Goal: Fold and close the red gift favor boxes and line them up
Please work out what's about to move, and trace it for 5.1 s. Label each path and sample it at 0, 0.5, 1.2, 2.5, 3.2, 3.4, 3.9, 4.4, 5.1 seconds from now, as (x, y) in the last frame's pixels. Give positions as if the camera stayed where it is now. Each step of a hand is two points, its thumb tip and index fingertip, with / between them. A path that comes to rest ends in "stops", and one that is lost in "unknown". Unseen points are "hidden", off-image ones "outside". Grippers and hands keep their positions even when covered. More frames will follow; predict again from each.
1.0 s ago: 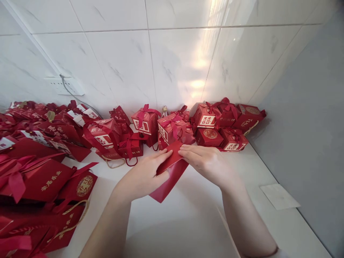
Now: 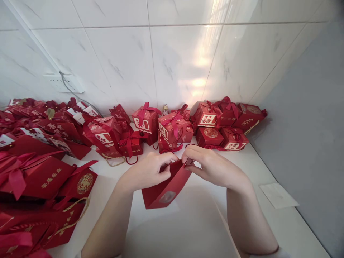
red gift box with clear window and loop handle: (166, 185) (168, 166) (171, 167) (174, 170) (172, 164) (171, 164) (170, 171) (172, 171) (173, 168)
left hand: (166, 169)/(176, 167) (166, 146)/(169, 141) (168, 146)/(171, 142) (170, 148)/(169, 154) (168, 147)/(167, 153) (170, 151)/(166, 158) (170, 153)/(166, 159) (177, 161)/(173, 164) (172, 159)/(173, 156)
right hand: (191, 165)/(188, 166) (192, 142)/(192, 132) (192, 135)/(191, 132) (179, 149)/(171, 145) (176, 149)/(172, 138) (175, 151)/(178, 151) (179, 151)/(176, 154) (177, 156)/(168, 153) (180, 151)/(173, 151)

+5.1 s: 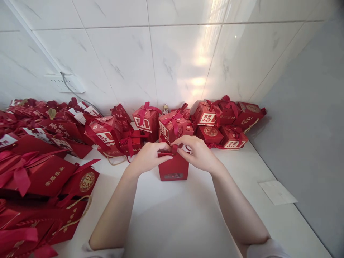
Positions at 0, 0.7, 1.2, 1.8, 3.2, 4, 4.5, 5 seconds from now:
red gift box with clear window and loop handle: (174, 166) (172, 164) (170, 159) (170, 128) (157, 117) (162, 121) (170, 126) (166, 131)
left hand: (172, 157)/(173, 154) (173, 155)/(172, 156) (161, 154)/(164, 151) (154, 134)/(156, 123) (145, 127)/(152, 122) (146, 127)/(155, 123) (144, 138)/(151, 131) unknown
right hand: (180, 149)/(174, 149) (177, 153)/(179, 157) (181, 156)/(178, 152) (180, 142)/(180, 131) (192, 133)/(185, 123) (185, 154)/(181, 129) (183, 156)/(180, 132) (184, 160)/(179, 144)

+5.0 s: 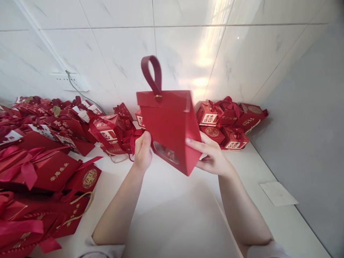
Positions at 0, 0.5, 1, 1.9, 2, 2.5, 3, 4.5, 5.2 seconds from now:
red gift box with clear window and loop handle: (169, 129) (162, 129) (162, 134) (173, 138) (173, 139) (175, 138) (170, 134) (167, 134) (170, 122)
right hand: (187, 158)/(183, 141) (184, 150)/(182, 134) (185, 148)/(187, 123) (175, 158)/(181, 130) (175, 158)/(181, 130) (177, 157)/(184, 131) (171, 154)/(184, 127) (177, 148)/(180, 126) (181, 143)/(193, 115)

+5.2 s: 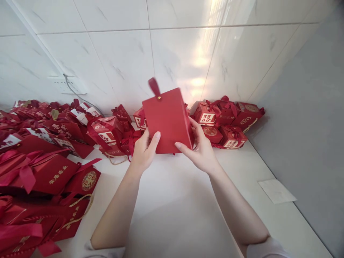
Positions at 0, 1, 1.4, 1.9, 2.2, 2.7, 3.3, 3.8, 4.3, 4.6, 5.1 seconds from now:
red gift box with clear window and loop handle: (167, 123) (173, 158) (173, 158) (175, 158) (177, 161) (177, 160) (175, 160) (176, 160) (175, 160) (174, 164) (168, 175)
left hand: (159, 134)/(160, 125) (159, 140)/(168, 142) (163, 139)/(161, 122) (164, 137)/(162, 125) (165, 144)/(168, 139) (161, 154)/(164, 156) (164, 145)/(167, 149) (170, 148)/(173, 149) (166, 151)/(172, 148) (167, 155)/(171, 151) (153, 173)/(153, 160)
right hand: (178, 143)/(190, 116) (184, 137)/(180, 126) (186, 135)/(179, 128) (185, 135)/(177, 130) (186, 146)/(181, 145) (193, 153)/(183, 153) (191, 153)/(181, 154) (191, 153)/(182, 154) (185, 152)/(180, 150) (178, 149)/(175, 150) (168, 165)/(166, 155)

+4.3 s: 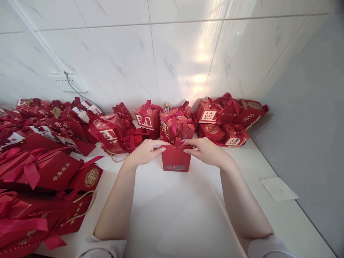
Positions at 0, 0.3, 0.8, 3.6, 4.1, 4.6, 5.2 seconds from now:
red gift box with clear window and loop handle: (176, 158) (175, 161) (169, 173) hidden hidden hidden hidden
left hand: (167, 149)/(173, 145) (168, 153)/(172, 148) (154, 170)/(154, 157) unknown
right hand: (186, 149)/(181, 148) (179, 147)/(176, 148) (169, 162)/(167, 152) (125, 230)/(127, 234) (126, 228)/(126, 233) (126, 234)/(125, 239) (187, 165)/(179, 156)

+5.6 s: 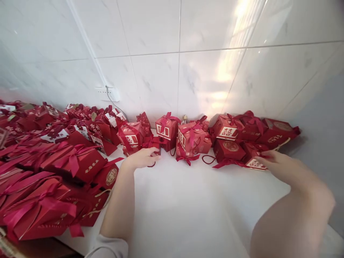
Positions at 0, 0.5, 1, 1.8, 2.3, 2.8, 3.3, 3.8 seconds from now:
red hexagonal gift box with ribbon and cream label: (131, 135) (133, 132) (121, 129) (133, 131) stops
red gift box with white patterned flap and gold handle: (184, 120) (184, 120) (184, 120) (184, 120) (184, 120) (185, 119) (203, 105) (198, 187)
left hand: (162, 156)/(161, 153) (145, 137)/(120, 127) (132, 134)/(101, 127) (160, 124)/(157, 123) (162, 132)/(157, 122) (170, 158)/(167, 146) (166, 155)/(164, 144) (193, 172)/(197, 166)
right hand: (256, 154)/(262, 155) (254, 153)/(259, 153) (250, 152)/(254, 152) (250, 151)/(250, 149) (194, 114)/(193, 120) (182, 114)/(182, 115) (221, 78)/(217, 66) (207, 164)/(198, 150)

